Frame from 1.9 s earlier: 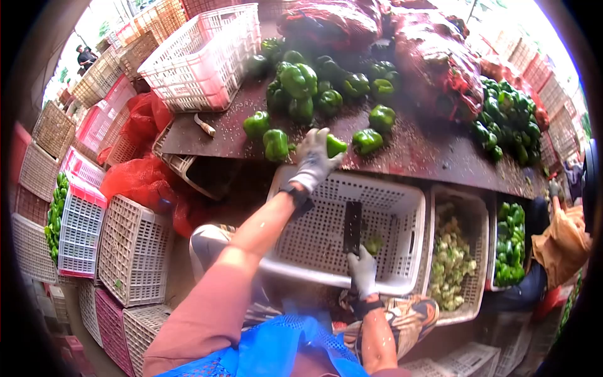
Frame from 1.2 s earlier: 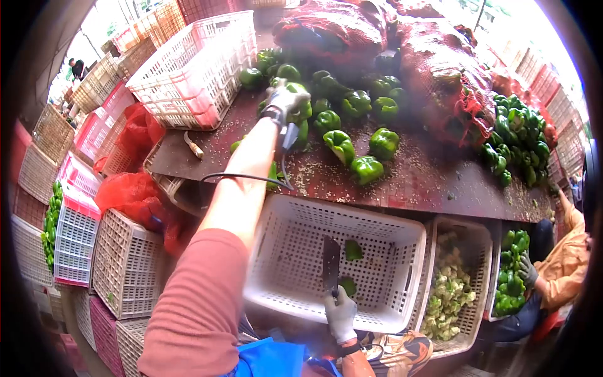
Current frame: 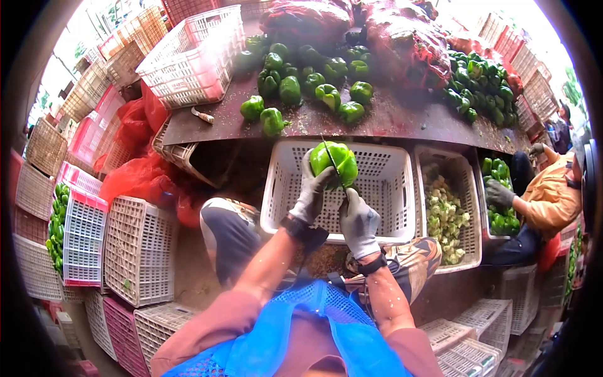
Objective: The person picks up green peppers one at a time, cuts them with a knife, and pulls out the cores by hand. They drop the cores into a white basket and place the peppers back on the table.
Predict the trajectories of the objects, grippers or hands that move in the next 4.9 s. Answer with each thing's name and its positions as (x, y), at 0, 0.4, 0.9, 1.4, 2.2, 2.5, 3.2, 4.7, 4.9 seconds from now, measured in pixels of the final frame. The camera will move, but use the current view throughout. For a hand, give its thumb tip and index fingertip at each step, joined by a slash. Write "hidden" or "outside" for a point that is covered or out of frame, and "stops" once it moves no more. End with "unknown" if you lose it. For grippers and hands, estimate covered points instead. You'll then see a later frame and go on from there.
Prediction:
cleaver knife: (334, 168) (334, 179) (347, 190) (343, 183) (337, 178) (344, 184) (339, 175) (338, 188) (337, 188)
large green bell pepper: (334, 164) (326, 171) (308, 133) (313, 107) stops
green bell pepper: (272, 121) (272, 121) (272, 121) (271, 116) (330, 172) (311, 151) (277, 113) hidden hidden
left hand: (334, 166)/(319, 146) (331, 176)/(308, 154) (319, 141)/(301, 116) (279, 118)/(263, 109) (321, 155)/(319, 154) (309, 109)/(298, 90) (271, 104)/(270, 106) (300, 84)/(283, 77) (300, 82)/(282, 76)
right hand: (345, 202)/(346, 189) (342, 204)/(343, 193) (348, 211)/(348, 208) (342, 206)/(341, 204) (340, 200)/(342, 196) (343, 205)/(343, 201) (340, 197)/(343, 191) (341, 210)/(342, 208) (342, 207)/(343, 207)

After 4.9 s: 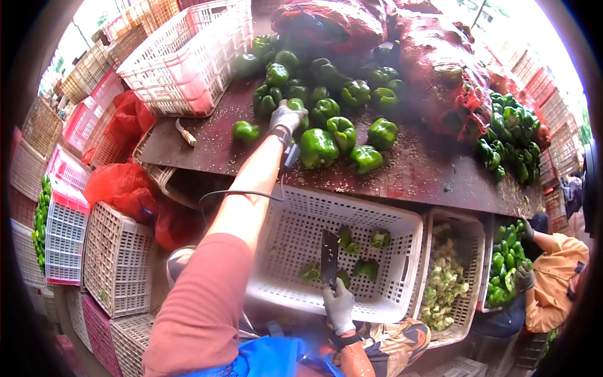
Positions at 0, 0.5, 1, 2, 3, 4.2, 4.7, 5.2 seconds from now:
cleaver knife: (329, 258) (338, 248) (307, 259) (335, 251) (335, 248) (327, 251) (342, 247) (353, 251)
green bell pepper: (296, 113) (315, 197) (315, 235) (287, 220) hidden (246, 109) stops
green bell pepper: (267, 100) (267, 100) (267, 100) (267, 100) (278, 99) (295, 250) (305, 251) (285, 118)
left hand: (306, 109)/(285, 97) (303, 187)/(319, 185) (306, 238)/(310, 223) (289, 219)/(295, 202) (271, 104)/(276, 97) (297, 246)/(310, 234) (304, 251)/(318, 231) (291, 126)/(285, 99)
right hand: (329, 283)/(332, 281) (339, 269)/(343, 256) (322, 286)/(326, 273) (326, 272)/(325, 267) (329, 275)/(331, 272) (316, 281)/(314, 274) (329, 272)/(332, 268) (339, 273)/(341, 274)

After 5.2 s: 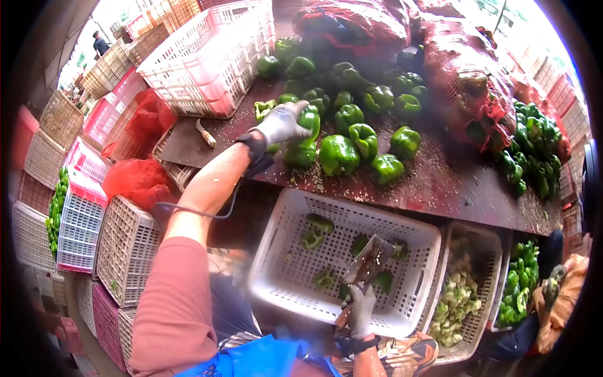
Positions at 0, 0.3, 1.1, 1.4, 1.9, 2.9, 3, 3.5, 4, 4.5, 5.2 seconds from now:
cleaver knife: (367, 263) (363, 261) (377, 249) (359, 257) (356, 260) (364, 264) (364, 263) (387, 263) (422, 270) (367, 262) (370, 263)
green bell pepper: (316, 101) (317, 101) (337, 188) (348, 238) (348, 248) (320, 123) (337, 120) stops
green bell pepper: (405, 142) (405, 142) (405, 142) (405, 142) (405, 142) (405, 142) (405, 142) (412, 150) (419, 184) (369, 238) (402, 150)
left hand: (311, 131)/(306, 103) (325, 108)/(315, 82) (332, 189)/(336, 170) (344, 241)/(353, 216) (340, 248)/(340, 222) (323, 140)/(330, 112) (347, 123)/(353, 98) (419, 142)/(412, 134) (424, 168)/(420, 165) (372, 235)/(365, 223) (408, 158)/(412, 141)
right hand: (352, 284)/(354, 285) (349, 283)/(350, 285) (365, 278)/(372, 263) (359, 280)/(364, 266) (350, 293)/(357, 282) (360, 292)/(362, 288) (361, 291)/(364, 288) (378, 291)/(380, 289) (407, 293)/(412, 286) (368, 288)/(374, 279) (365, 290)/(367, 284)

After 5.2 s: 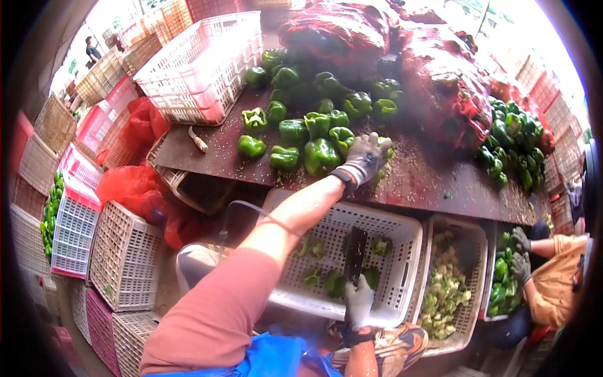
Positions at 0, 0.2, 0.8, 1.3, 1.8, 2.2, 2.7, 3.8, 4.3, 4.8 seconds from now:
cleaver knife: (354, 254) (352, 253) (350, 255) (359, 260) (338, 234) (334, 270) (431, 167) hidden (422, 181) (422, 181)
green bell pepper: (379, 149) (366, 139) stops
green bell pepper: (357, 105) (357, 105) (363, 103) (373, 102) (349, 215) (305, 245) (306, 248) (325, 245) (324, 245) (337, 247)
left hand: (384, 156)/(387, 139) (374, 146)/(373, 133) (364, 101)/(361, 91) (367, 93)/(373, 92) (335, 216)/(342, 205) (304, 248)/(314, 238) (303, 248)/(316, 228) (324, 240)/(322, 237) (324, 238)/(321, 239) (320, 237)/(333, 238)
right hand: (351, 280)/(352, 275) (349, 278)/(350, 274) (343, 279)/(343, 278) (354, 280)/(357, 277) (351, 270)/(357, 253) (335, 292)/(340, 286) (431, 186)/(438, 174) (314, 258)/(325, 234) (317, 258)/(328, 245) (326, 254)/(338, 240)

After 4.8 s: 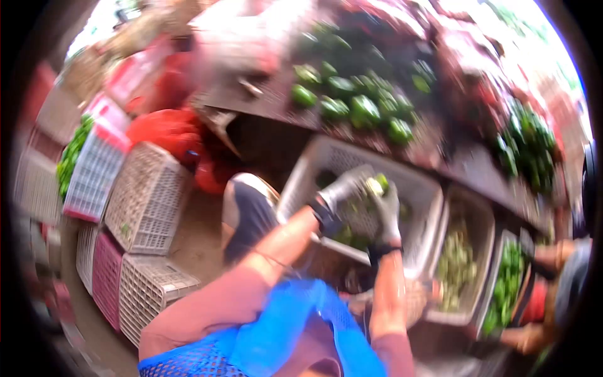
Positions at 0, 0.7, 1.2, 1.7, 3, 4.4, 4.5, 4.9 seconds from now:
large green bell pepper: (365, 112) (365, 112) (365, 112) (365, 112) (365, 112) (373, 117) (375, 125) (351, 177)
green bell pepper: (377, 185) (392, 194) (402, 201) hidden hidden hidden hidden hidden
green bell pepper: (399, 131) (399, 131) (399, 131) (399, 131) (357, 192) hidden hidden hidden
left hand: (366, 171)/(375, 175) (365, 200)/(365, 203) (404, 187)/(409, 191) (362, 154)/(366, 157) (352, 176)/(353, 163) (334, 152)/(339, 156) (334, 147)/(338, 152) (338, 161)/(351, 159)
right hand: (370, 187)/(379, 178) (353, 206)/(358, 192) (374, 223)/(388, 216) (394, 149)/(415, 135) (358, 195)/(358, 187) (371, 103)/(377, 101) (383, 113)/(370, 109) (370, 166)/(374, 161)

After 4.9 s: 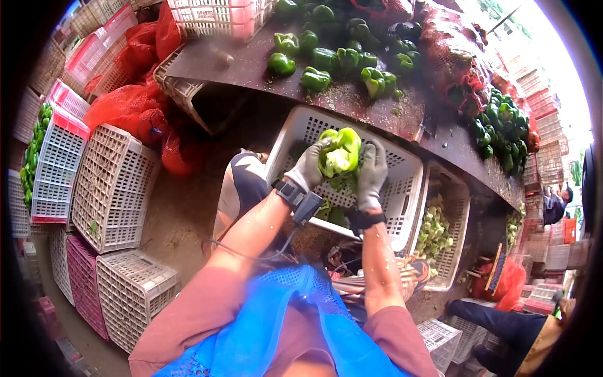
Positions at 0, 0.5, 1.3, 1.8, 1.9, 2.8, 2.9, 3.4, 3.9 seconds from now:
large green bell pepper: (339, 153) (345, 169) (336, 163) (335, 166) (336, 166) (346, 189) (351, 185) (438, 200) hidden
left hand: (328, 135)/(341, 133) (334, 165)/(340, 155) (336, 163)/(345, 162) (338, 168)/(347, 173) (336, 169)/(345, 173) (343, 170)/(346, 177) (340, 167)/(342, 172) (342, 179)/(336, 177) (333, 162)/(332, 161)
right hand: (364, 143)/(366, 137) (347, 183)/(350, 161) (354, 160)/(351, 160) (338, 182)/(346, 167) (339, 180)/(346, 168) (356, 182)/(354, 180) (365, 176)/(358, 172) (433, 188)/(447, 185) (370, 78)/(381, 71)

